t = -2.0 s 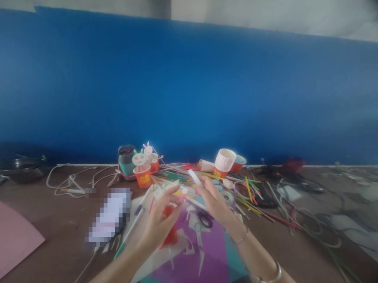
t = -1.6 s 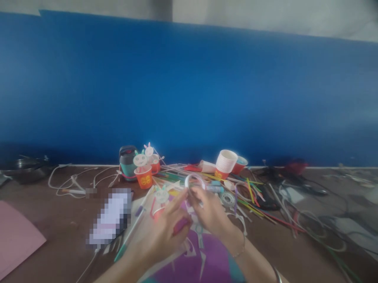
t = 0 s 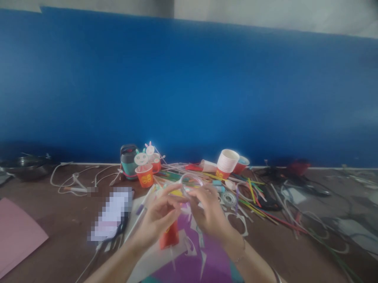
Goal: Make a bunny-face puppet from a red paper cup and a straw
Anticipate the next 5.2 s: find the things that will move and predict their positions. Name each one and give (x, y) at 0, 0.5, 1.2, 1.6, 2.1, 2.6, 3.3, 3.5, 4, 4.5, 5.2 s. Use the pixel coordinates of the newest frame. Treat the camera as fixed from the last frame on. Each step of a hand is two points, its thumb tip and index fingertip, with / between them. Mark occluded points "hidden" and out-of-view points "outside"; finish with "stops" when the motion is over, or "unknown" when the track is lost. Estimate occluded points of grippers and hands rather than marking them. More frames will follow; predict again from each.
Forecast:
thin white tape roll: (191, 185) (190, 184) (199, 178) (201, 193) (205, 194) (212, 197) stops
left hand: (179, 208)/(180, 212) (178, 209)/(179, 213) (173, 202)/(171, 205) (172, 195)/(170, 200) (178, 200)/(175, 205) (177, 199)/(177, 206) (183, 202)/(182, 207) (182, 203)/(181, 208) (183, 207)/(182, 216) (182, 201)/(176, 214) (189, 211)/(186, 216)
right hand: (192, 198)/(188, 200) (191, 199)/(186, 199) (202, 186)/(198, 191) (202, 195)/(198, 196) (191, 195)/(189, 198) (189, 198)/(188, 203) (187, 202)/(188, 205) (188, 204)/(187, 206) (189, 207)/(186, 208) (189, 210)/(184, 211) (187, 195)/(191, 205)

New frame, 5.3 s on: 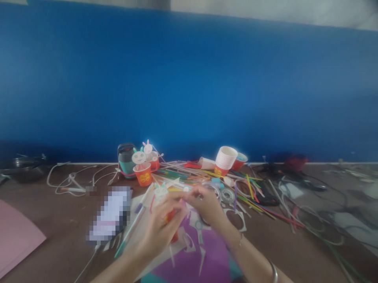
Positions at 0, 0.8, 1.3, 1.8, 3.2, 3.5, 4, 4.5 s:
left hand: (186, 208)/(185, 213) (179, 198)/(180, 206) (178, 201)/(179, 205) (174, 200)/(177, 206) (172, 199)/(175, 204) (172, 198)/(174, 202) stops
right hand: (183, 194)/(189, 201) (185, 196)/(184, 201) (183, 196)/(185, 201) (186, 200)/(180, 200) (196, 188)/(196, 196) (215, 187)/(208, 188) (218, 187)/(216, 184) (220, 187)/(215, 181)

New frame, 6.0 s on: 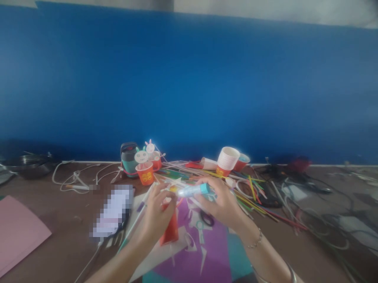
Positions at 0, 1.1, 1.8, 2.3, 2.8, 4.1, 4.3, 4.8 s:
light blue glue stick: (194, 190) (221, 180) (219, 178) (215, 184) stops
left hand: (172, 197)/(176, 200) (171, 194)/(172, 198) (171, 194)/(172, 197) (171, 194)/(173, 198) (177, 205)/(180, 202) (164, 197)/(162, 200) stops
right hand: (198, 194)/(197, 185) (216, 186)/(221, 183) (217, 183)/(220, 184) (220, 187)/(220, 185) (184, 195)/(186, 203) (165, 185)/(166, 189) stops

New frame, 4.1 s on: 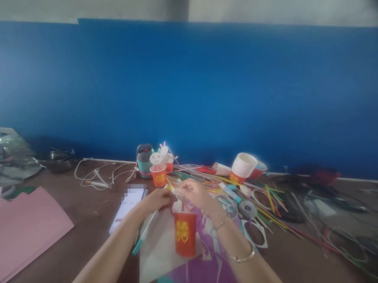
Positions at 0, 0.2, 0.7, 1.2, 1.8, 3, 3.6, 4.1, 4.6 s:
red paper cup bunny puppet with straw arms: (185, 233) (186, 234) (187, 236) (187, 237) (188, 238) (187, 201) (185, 201) (188, 212) (192, 219)
left hand: (177, 201)/(174, 203) (178, 201)/(174, 204) (178, 202)/(175, 204) (176, 203)/(174, 204) (180, 197)/(169, 206) (184, 196)/(185, 187) (187, 200)/(188, 184) (191, 219)/(197, 192) (194, 230)/(201, 203)
right hand: (179, 189)/(179, 192) (179, 190)/(179, 193) (181, 190)/(180, 194) (180, 192)/(180, 195) (184, 189)/(181, 191) (183, 205)/(182, 192) (196, 189)/(197, 193) (204, 209)/(200, 201) (209, 222)/(208, 219)

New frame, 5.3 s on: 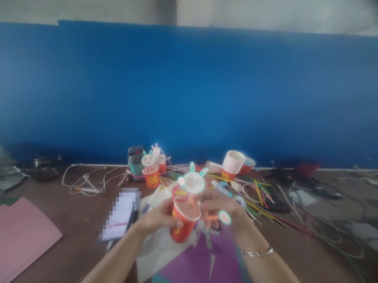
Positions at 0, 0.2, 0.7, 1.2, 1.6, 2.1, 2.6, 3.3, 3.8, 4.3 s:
red paper cup bunny puppet with straw arms: (184, 220) (182, 219) (184, 222) (183, 221) (185, 220) (184, 213) (181, 212) (184, 217) stops
left hand: (183, 227)/(193, 201) (184, 225)/(193, 203) (185, 224)/(195, 206) (183, 221)/(194, 203) (186, 226)/(196, 204) (185, 218)/(191, 197) (183, 214)/(188, 196) (185, 221)/(191, 200) (186, 222)/(191, 198) (185, 218)/(190, 197)
right hand: (199, 208)/(193, 212) (194, 214)/(195, 214) (193, 209)/(197, 212) (207, 227)/(192, 208) (201, 212)/(206, 216) (199, 201)/(193, 197) (198, 193)/(198, 196) (199, 199)/(192, 201) (194, 196)/(189, 199) (191, 188)/(188, 202)

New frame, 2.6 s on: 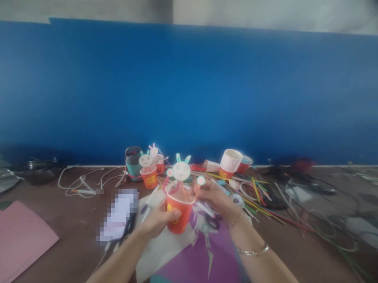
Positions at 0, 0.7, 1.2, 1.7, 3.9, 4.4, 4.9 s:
left hand: (180, 213)/(186, 195) (183, 220)/(189, 200) (183, 221)/(189, 197) (183, 218)/(188, 197) (184, 219)/(185, 188) (184, 210)/(178, 184) (195, 216)/(186, 190)
right hand: (196, 192)/(196, 195) (196, 198)/(189, 201) (192, 195)/(187, 199) (189, 187)/(186, 202) (191, 198)/(194, 201) (191, 187)/(191, 197) (193, 191)/(193, 195)

